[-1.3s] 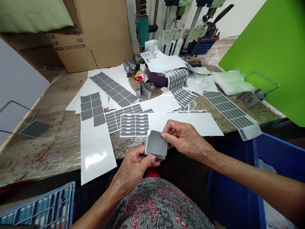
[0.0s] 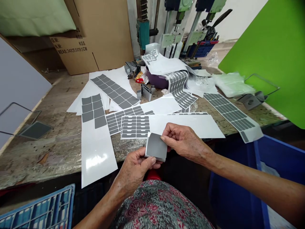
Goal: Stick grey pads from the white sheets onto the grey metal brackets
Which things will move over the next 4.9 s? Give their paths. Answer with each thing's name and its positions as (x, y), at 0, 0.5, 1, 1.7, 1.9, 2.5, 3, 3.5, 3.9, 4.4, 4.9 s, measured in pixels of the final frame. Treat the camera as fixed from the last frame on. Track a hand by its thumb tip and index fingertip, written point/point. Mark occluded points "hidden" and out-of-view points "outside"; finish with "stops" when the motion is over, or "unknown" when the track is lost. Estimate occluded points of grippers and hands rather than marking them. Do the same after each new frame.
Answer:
grey metal bracket: (156, 149) (156, 148) (155, 147) (155, 148) (155, 147) (145, 141) (150, 154) (154, 158) (152, 167) (152, 159) (155, 162)
square grey pad: (156, 146) (156, 146) (156, 145) (156, 148) (156, 147) (145, 141) (150, 154) (154, 158) (152, 167) (152, 159) (156, 162)
left hand: (159, 157)/(162, 153) (155, 152)/(162, 154) (153, 150)/(160, 154) (148, 149)/(154, 164) (148, 149)/(154, 162) (138, 142)/(145, 144) (141, 149)/(138, 139) (145, 153)/(149, 149) (152, 153)/(149, 159) (137, 146)/(141, 146) (150, 157)/(148, 157)
right hand: (161, 137)/(166, 140) (161, 138)/(165, 141) (160, 137)/(164, 141) (154, 137)/(163, 142) (153, 139)/(160, 139) (154, 150)/(152, 155) (165, 158)/(158, 165) (162, 154)/(163, 167) (160, 159)/(159, 173) (164, 154)/(161, 171) (154, 164)/(153, 164)

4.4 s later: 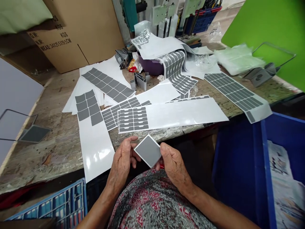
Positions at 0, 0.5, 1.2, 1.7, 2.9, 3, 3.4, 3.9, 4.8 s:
grey metal bracket: (149, 151) (155, 152) (14, 149) (33, 134) (38, 131) stops
square grey pad: (149, 151) (155, 152) (17, 149) (36, 133) (38, 132) stops
left hand: (132, 140)/(138, 139) (147, 149)/(146, 149) (10, 155)/(12, 155) (26, 140)/(18, 135) (142, 120)/(143, 111) (143, 120)/(143, 112) (143, 120)/(144, 113) (142, 120)/(144, 112) (138, 115)/(140, 111)
right hand: (161, 144)/(159, 161) (152, 156)/(152, 156) unknown

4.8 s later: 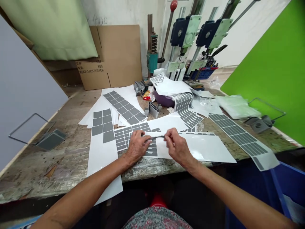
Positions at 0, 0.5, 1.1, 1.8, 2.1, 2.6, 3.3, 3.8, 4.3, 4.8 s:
grey metal bracket: (153, 111) (153, 111) (153, 107) (159, 176) (174, 184) (169, 181) (173, 189) (171, 188) stops
notched grey pad strip: (156, 135) (175, 165) (177, 175) (196, 171) (197, 172) (186, 172) (177, 176) (172, 174) (171, 173) (170, 172)
left hand: (149, 140)/(151, 136) (158, 117)/(160, 114) (158, 115)/(157, 114) (167, 174)/(162, 162) (174, 186)/(172, 166) (169, 173)/(173, 172) (176, 180)/(173, 170) (172, 175)/(171, 168) (171, 174)/(170, 169) (169, 171)/(169, 166)
right hand: (168, 135)/(166, 138) (186, 163)/(182, 168) (191, 173)/(186, 173) (203, 166)/(200, 170) (201, 168)/(200, 173) (193, 171)/(194, 175) (184, 175)/(187, 182) (182, 175)/(185, 181) (180, 173)/(183, 180) (179, 174)/(181, 178)

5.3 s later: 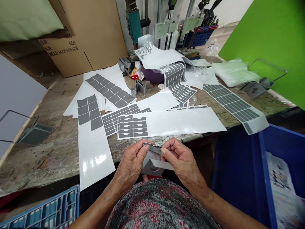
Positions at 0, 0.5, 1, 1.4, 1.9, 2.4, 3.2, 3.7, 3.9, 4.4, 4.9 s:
grey metal bracket: (153, 161) (152, 159) (153, 159) (152, 159) (150, 159) (149, 159) (150, 157) (149, 157) stops
notched grey pad strip: (153, 148) (152, 148) (152, 147) (152, 147) (151, 148) (151, 148) (151, 145) (150, 145) (150, 146) (149, 146) (148, 146)
left hand: (152, 145)/(155, 144) (153, 148)/(153, 145) (152, 146)/(154, 144) (151, 146)/(153, 144) (149, 145)/(151, 144) (148, 144)/(150, 143) (150, 144)/(150, 143) (149, 143)/(148, 140) (150, 143)/(149, 141) (148, 144)/(148, 143) (147, 144)/(147, 143)
right hand: (161, 148)/(164, 153) (161, 147)/(164, 152) (160, 146)/(164, 152) (160, 146)/(163, 151) (158, 147)/(161, 151) (157, 147)/(160, 151) (157, 145)/(159, 149) (156, 144)/(158, 149) stops

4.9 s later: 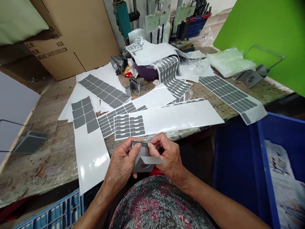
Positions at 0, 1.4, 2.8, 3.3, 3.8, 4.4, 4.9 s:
grey metal bracket: (144, 158) (145, 162) (157, 179) (149, 165) (151, 172) (150, 174) (144, 219)
notched grey pad strip: (144, 145) (148, 149) hidden (147, 152) (150, 157) (150, 157) (124, 224)
left hand: (143, 144)/(144, 143) (144, 146)/(147, 146) (157, 169)/(157, 173) (148, 157)/(149, 151) (153, 161)/(153, 159) (147, 158)/(150, 159) (155, 204)/(169, 194)
right hand: (151, 144)/(153, 148) (156, 149)/(156, 152) (153, 157)/(159, 162) (156, 162)/(159, 168) (149, 170)/(150, 186) (154, 171)/(154, 187) unknown

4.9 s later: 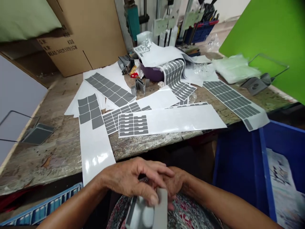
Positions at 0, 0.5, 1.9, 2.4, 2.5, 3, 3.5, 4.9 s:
grey metal bracket: (149, 209) (137, 193) (128, 111) (127, 111) (128, 112) (132, 114) (152, 148) (150, 150)
notched grey pad strip: (131, 212) (119, 200) hidden hidden hidden hidden hidden hidden
small rectangular grey pad: (146, 108) (146, 108) (146, 109) (146, 109) (146, 109) (151, 103) (150, 137) (149, 140)
left hand: (160, 196)/(173, 188) (141, 178)/(143, 182) (125, 111)/(128, 111) (125, 111)/(128, 111) unknown

